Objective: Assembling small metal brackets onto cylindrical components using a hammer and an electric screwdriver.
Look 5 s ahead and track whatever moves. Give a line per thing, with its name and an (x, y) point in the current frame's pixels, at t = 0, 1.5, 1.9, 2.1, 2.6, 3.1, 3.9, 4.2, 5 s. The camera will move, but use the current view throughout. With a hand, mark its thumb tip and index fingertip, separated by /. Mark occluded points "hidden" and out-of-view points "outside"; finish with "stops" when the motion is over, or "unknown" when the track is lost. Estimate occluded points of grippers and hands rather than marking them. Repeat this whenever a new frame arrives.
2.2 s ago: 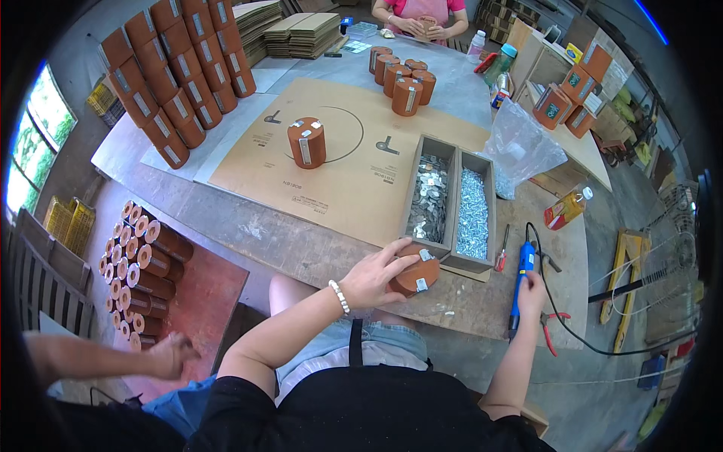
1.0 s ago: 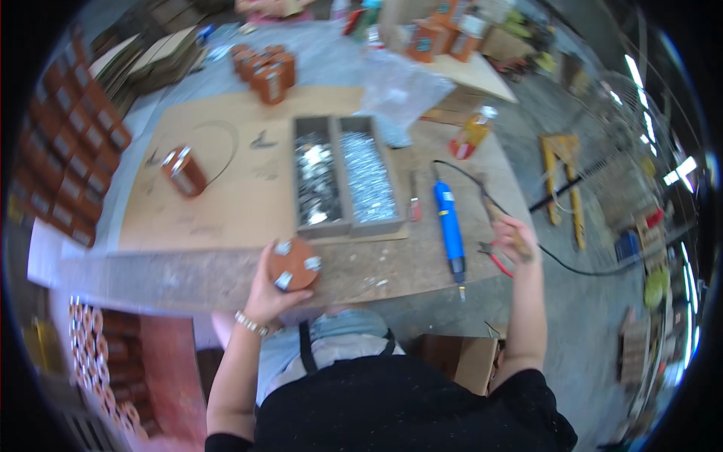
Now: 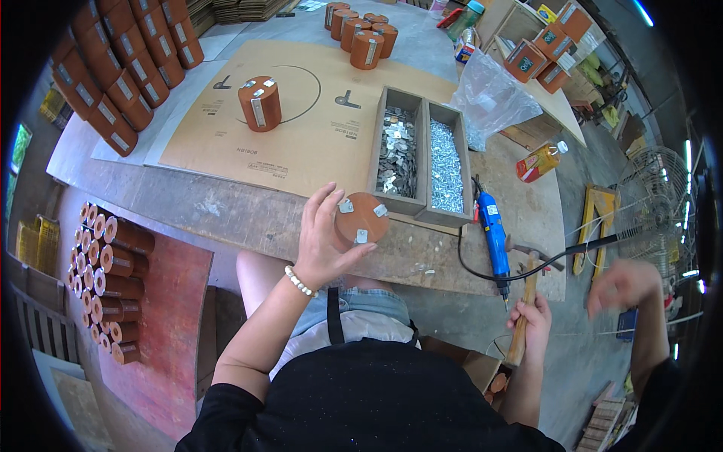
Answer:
hammer with wooden handle: (526, 296) (448, 364) (465, 290) (429, 257) (445, 248) (406, 249) (430, 246) (428, 237) (417, 210)
left hand: (367, 248)/(341, 191) (360, 254)/(367, 228) (372, 252)/(342, 199) (372, 252)/(344, 204) unknown
right hand: (519, 301)/(521, 290) (455, 391)/(456, 381) (459, 345)/(469, 302) (430, 305)/(443, 268) (445, 299)/(464, 258) (424, 295)/(430, 255) (436, 293)/(453, 250) (433, 292)/(442, 250) (426, 260)/(441, 213)

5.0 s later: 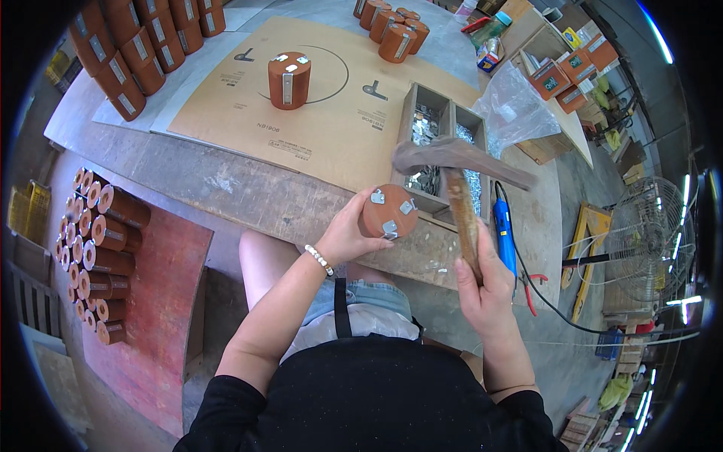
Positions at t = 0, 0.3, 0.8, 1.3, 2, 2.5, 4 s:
hammer with wooden handle: (461, 209) (443, 214) (466, 209) (457, 222) (541, 215) (532, 212) (530, 213)
left hand: (388, 245)/(374, 187) (388, 245)/(376, 188) (388, 247)/(375, 190) (386, 248)/(372, 190) (379, 225)/(370, 188) (371, 204)/(365, 199) (366, 220)/(366, 205)
right hand: (459, 258)/(481, 215) (448, 261)/(460, 219) (454, 265)/(472, 221) (455, 268)/(479, 227) (533, 228)/(540, 212) (530, 209)/(528, 213) (418, 213)/(418, 203)

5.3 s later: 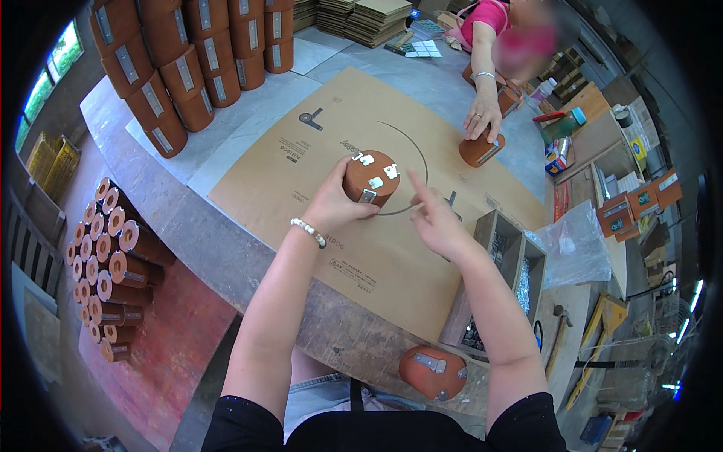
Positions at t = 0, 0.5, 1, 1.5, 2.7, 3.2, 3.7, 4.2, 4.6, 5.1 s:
brown cylinder with metal brackets: (433, 373) (433, 373) (433, 373) (433, 373) (433, 373) (433, 373) (420, 370) (482, 205) (476, 141) (485, 113)
brown cylinder with metal brackets: (371, 180) (367, 197) (367, 203) (373, 205) (471, 121) (465, 93) stops
left hand: (379, 210)/(356, 159) (386, 223)/(339, 182) (375, 232)/(339, 185) (381, 236)/(346, 191) (325, 255)/(315, 228) (320, 241)/(313, 216) (323, 244)/(316, 222) (322, 245)/(314, 223) (322, 251)/(313, 230) (318, 257)/(311, 237)
right hand: (418, 212)/(406, 175) (564, 333)/(566, 333) (542, 334)/(546, 339) (557, 301)/(559, 293) (457, 131)/(484, 121) (495, 281)/(493, 238) (410, 393)/(432, 349) (479, 215)/(519, 173) (468, 138)/(494, 125) (475, 132)/(506, 124)

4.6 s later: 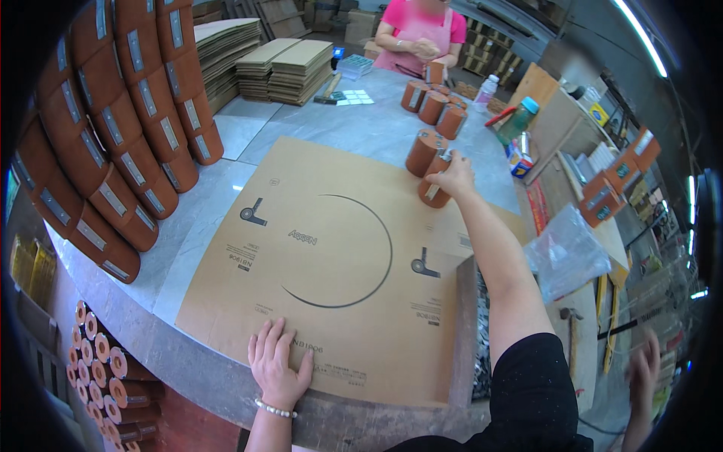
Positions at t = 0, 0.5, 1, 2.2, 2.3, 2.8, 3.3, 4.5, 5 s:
brown cylinder with metal brackets: (438, 181) (440, 142) stops
brown cylinder with metal strips: hidden hidden hidden hidden hidden hidden (157, 192) (374, 361) outside
stack of two brown cylinders: hidden hidden hidden (44, 182) (45, 181) (39, 196) (212, 327) (348, 361) (348, 361)
left hand: (306, 352)/(291, 334) (305, 360)/(291, 343) (312, 348)/(296, 330) (63, 163)/(30, 176) (64, 163)/(31, 175) (63, 178)/(30, 187) (260, 312)/(168, 283) (414, 324)/(234, 251) outside/(475, 435)
right hand: (429, 178)/(453, 152) (435, 164)/(465, 144) (303, 254)/(315, 226) (283, 286)/(292, 256) (283, 285)/(293, 255) (283, 283)/(292, 255) (346, 278)/(342, 265) (525, 427)/(527, 422) (566, 395)/(569, 389)

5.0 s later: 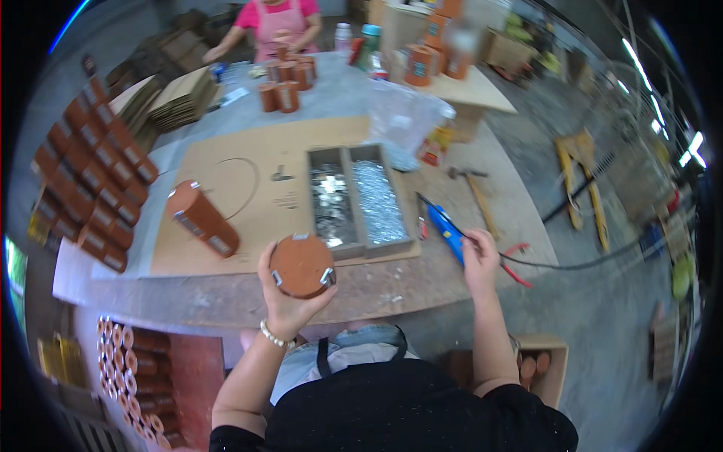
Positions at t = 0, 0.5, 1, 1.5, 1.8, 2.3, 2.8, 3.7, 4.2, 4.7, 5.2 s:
blue electric screwdriver: (450, 233) (450, 233) (465, 239) (547, 256) (557, 282) (547, 298) (553, 281) (473, 257) (478, 271) (480, 267) (495, 260)
brown cylinder with metal strips: (302, 267) (338, 292) (347, 286) stops
small silver screw: hidden hidden hidden hidden hidden hidden hidden (357, 301) (363, 312) (369, 312) (352, 335)
left hand: (334, 289)/(273, 243) (356, 315)/(313, 276) (360, 308)/(331, 266) (320, 225)/(316, 212) (367, 219)/(370, 213) (401, 224)/(400, 220) (405, 220)/(406, 215) (357, 307)/(354, 298) (359, 317)/(359, 310) (363, 315)/(364, 307) (353, 336)/(355, 338)
right hand: (468, 242)/(467, 234) (449, 262)/(451, 252) (470, 250)/(473, 232) (572, 258)/(566, 204) (583, 286)/(578, 236) (584, 299)/(581, 254) (579, 278)/(572, 238) (512, 244)/(488, 203) (508, 269)/(486, 215) (504, 265)/(484, 214) (507, 260)/(487, 217)

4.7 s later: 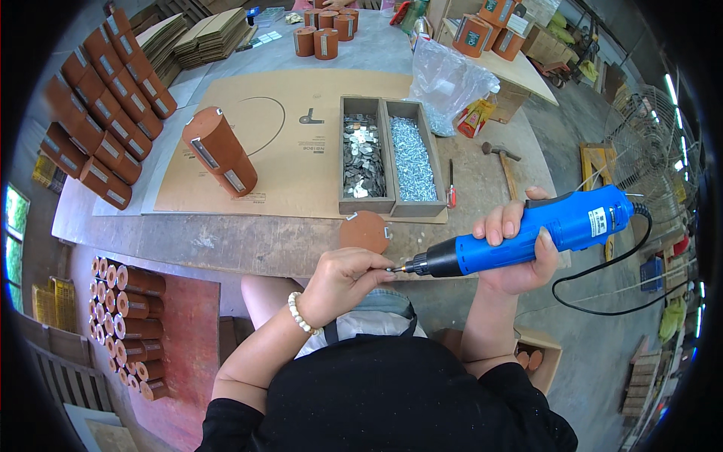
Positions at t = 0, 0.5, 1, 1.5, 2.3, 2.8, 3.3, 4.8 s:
blue electric screwdriver: (529, 235) (529, 232) (529, 237) (510, 243) (516, 267) (522, 284) (538, 250) (556, 258)
small silver screw: (390, 270) (370, 294) (366, 287) (381, 275) (375, 285) (391, 287) (393, 261) (414, 261)
left hand: (383, 273)/(386, 264) (371, 295)/(372, 297) (369, 288)/(368, 285) (380, 281)/(379, 274) (373, 291)/(373, 283) (387, 295)/(383, 290) (363, 272)/(375, 216) (364, 178)/(367, 171)
right hand: (549, 239)/(534, 182) (545, 236)/(531, 188) (525, 240)/(513, 201) (541, 227)/(523, 200) (530, 295)/(537, 209) (502, 334)/(521, 241) (557, 267)/(560, 194) (572, 266)/(575, 207)

